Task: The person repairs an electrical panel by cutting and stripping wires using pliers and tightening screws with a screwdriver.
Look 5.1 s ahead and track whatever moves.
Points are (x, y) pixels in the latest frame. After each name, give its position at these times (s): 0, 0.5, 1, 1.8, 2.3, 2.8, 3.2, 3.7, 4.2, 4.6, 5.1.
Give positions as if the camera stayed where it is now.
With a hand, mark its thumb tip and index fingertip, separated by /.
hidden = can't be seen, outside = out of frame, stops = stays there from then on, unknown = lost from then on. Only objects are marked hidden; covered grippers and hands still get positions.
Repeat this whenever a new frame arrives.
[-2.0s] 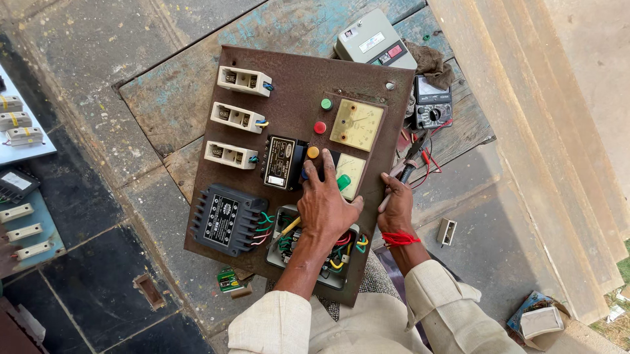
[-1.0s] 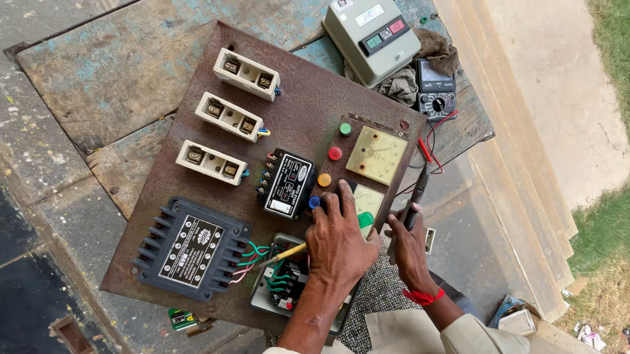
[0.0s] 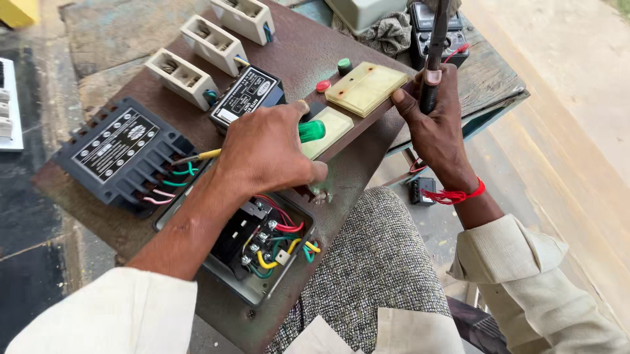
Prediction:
rusty brown electrical panel board: (226, 162) (271, 179) (295, 199) (287, 212) (301, 213) stops
metal bracket with two meters: (340, 110) (355, 126) (358, 136) (349, 147) (344, 143) (339, 132) (333, 128) (334, 131) (332, 130) (334, 129) (335, 135)
pink-handled pliers: (432, 69) (439, 79) (443, 69) (437, 72) (407, 63) (389, 51) (440, 63) (384, 217) (373, 211) (370, 207) (366, 196)
green-handled screwdriver: (295, 135) (323, 152) (315, 145) (318, 157) (300, 144) (308, 117) (301, 109) (301, 109) (299, 108) (301, 107) (306, 111)
left hand: (315, 172)/(300, 113) (336, 178)/(327, 130) (329, 190)/(316, 137) (321, 201)/(303, 165) (319, 190)/(302, 154) (324, 148)/(310, 136) (318, 148)/(311, 113) (321, 147)/(311, 108) (320, 149)/(307, 108) (321, 148)/(307, 105) (326, 150)/(317, 114)
right hand: (393, 89)/(419, 82) (407, 109)/(434, 92) (408, 107)/(437, 82) (405, 119)/(431, 84) (384, 106)/(416, 73) (371, 85)/(392, 59) (408, 86)/(435, 86) (400, 245)/(373, 234) (395, 237)/(356, 223) (393, 231)/(355, 219) (379, 226)/(381, 213)

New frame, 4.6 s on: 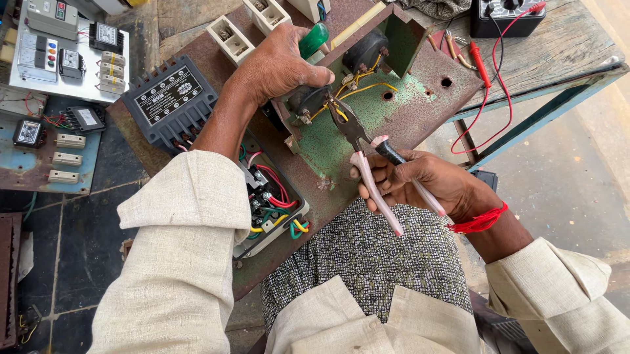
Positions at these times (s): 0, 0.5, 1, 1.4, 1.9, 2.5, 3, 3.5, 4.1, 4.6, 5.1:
pink-handled pliers: (370, 150) (373, 148) (371, 151) (371, 152) (371, 152) (375, 151) (372, 152) (371, 156) (376, 148) (369, 152) (401, 146)
right hand: (391, 176)/(356, 167) (384, 181)/(392, 172) (392, 174)/(357, 168) (376, 181)/(368, 179) (393, 178)/(358, 166) (385, 187)/(381, 180) (396, 175)/(356, 167) (380, 185)/(358, 174) (380, 191)/(367, 177) (383, 177)/(347, 167) (402, 187)/(403, 172)

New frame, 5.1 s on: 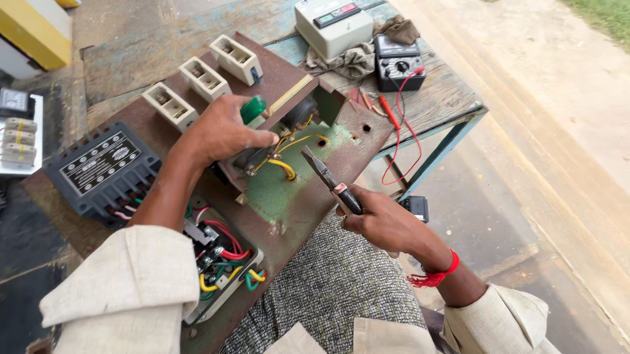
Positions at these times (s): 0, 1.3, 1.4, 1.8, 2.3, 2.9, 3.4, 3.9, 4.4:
metal bracket with two meters: (276, 130) (318, 119) (318, 119) (294, 129) (294, 131) (292, 129) stops
pink-handled pliers: (339, 188) (366, 104) (379, 103) (385, 109) stops
green-handled screwdriver: (249, 111) (379, 80) (374, 91) (361, 105) stops
left hand: (271, 143)/(262, 120) (362, 81)/(376, 72) (364, 71)/(375, 58) (283, 171)/(279, 119) (279, 175)/(263, 127) (275, 165)/(258, 125) (275, 164)/(256, 125) (280, 160)/(260, 126) (284, 151)/(257, 125)
right hand: (345, 224)/(345, 209) (373, 115)/(376, 98) (385, 110)/(390, 96) (324, 168)/(325, 169) (291, 173)/(293, 167) (288, 166)/(295, 162) (285, 166)/(291, 163) (296, 163)/(296, 152) (284, 166)/(291, 151)

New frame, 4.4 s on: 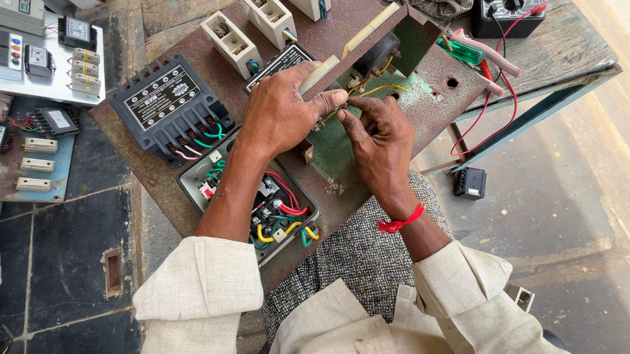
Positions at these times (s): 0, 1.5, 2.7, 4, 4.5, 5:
thick yellow wire: hidden (346, 122) (339, 138) hidden (342, 140) (347, 137)
left hand: (346, 99)/(316, 66) (345, 105)/(318, 72) (339, 100)/(318, 68) (338, 90)/(318, 79) (338, 89)/(319, 77) (338, 90)/(317, 85)
right hand: (341, 118)/(351, 100) (341, 102)/(349, 107) (354, 147)/(353, 144) (349, 113)/(356, 116) (340, 124)/(341, 115) (343, 117)/(346, 113)

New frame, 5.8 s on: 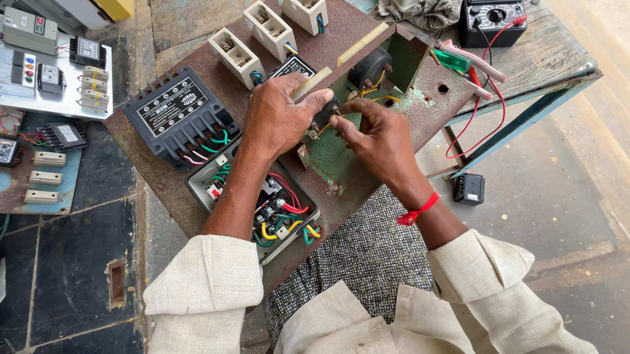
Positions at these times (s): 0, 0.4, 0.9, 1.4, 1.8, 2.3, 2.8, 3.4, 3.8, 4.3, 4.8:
metal bracket with two meters: (349, 84) (351, 87) (332, 82) (322, 36) (332, 29) (337, 36) (318, 23) (342, 42) (342, 42) (345, 59) (314, 32)
pink-handled pliers: (469, 67) (469, 67) (469, 67) (469, 67) (469, 67) (469, 67) (469, 67) (460, 39) (422, 45) stops
red multimeter probe: (474, 76) (474, 76) (474, 76) (474, 76) (474, 76) (474, 76) (474, 76) (474, 76) (469, 72) (465, 67) (495, 52)
left hand: (329, 94)/(305, 79) (330, 95)/(311, 97) (295, 84)/(297, 91) (283, 51)/(280, 51) (294, 43)/(287, 42) (293, 47)/(292, 49) (274, 42)/(274, 43) (298, 55)/(295, 56) (299, 59)/(300, 59) (300, 69)/(305, 75) (266, 55)/(268, 54)
right hand: (336, 124)/(344, 114) (336, 122)/(343, 115) (412, 99)/(407, 111) (412, 111)/(425, 128) (505, 60)/(503, 74) (510, 60)/(497, 52) (492, 86)/(495, 78) (486, 45)/(492, 57) (451, 48)/(447, 64) (463, 70)/(470, 68) (480, 84)/(481, 83)

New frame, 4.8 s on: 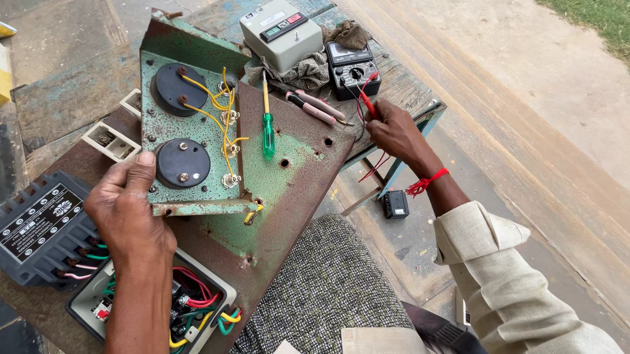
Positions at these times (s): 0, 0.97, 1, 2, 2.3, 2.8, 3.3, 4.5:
rusty brown electrical panel board: (169, 206) (169, 206) (169, 206) (189, 215) (188, 211) (187, 213) (185, 216) (180, 210)
metal bracket with two meters: (192, 126) (240, 153) stops
red multimeter probe: (368, 104) (367, 120) (366, 119) (402, 96) (390, 100) (350, 116) (345, 116) (364, 125)
left hand: (147, 157)/(151, 154) (304, 229)/(284, 196) (327, 238)/(317, 206) (337, 187)/(342, 151) (339, 203)/(344, 174) (355, 196)/(347, 167) (348, 184)/(336, 161) (358, 145)/(364, 132)
right hand: (370, 127)/(371, 125) (367, 128)/(374, 126) (367, 126)/(374, 124) (396, 105)/(402, 106) (383, 112)/(385, 111) (342, 121)/(354, 117) (345, 124)/(357, 120) (361, 116)/(348, 127)

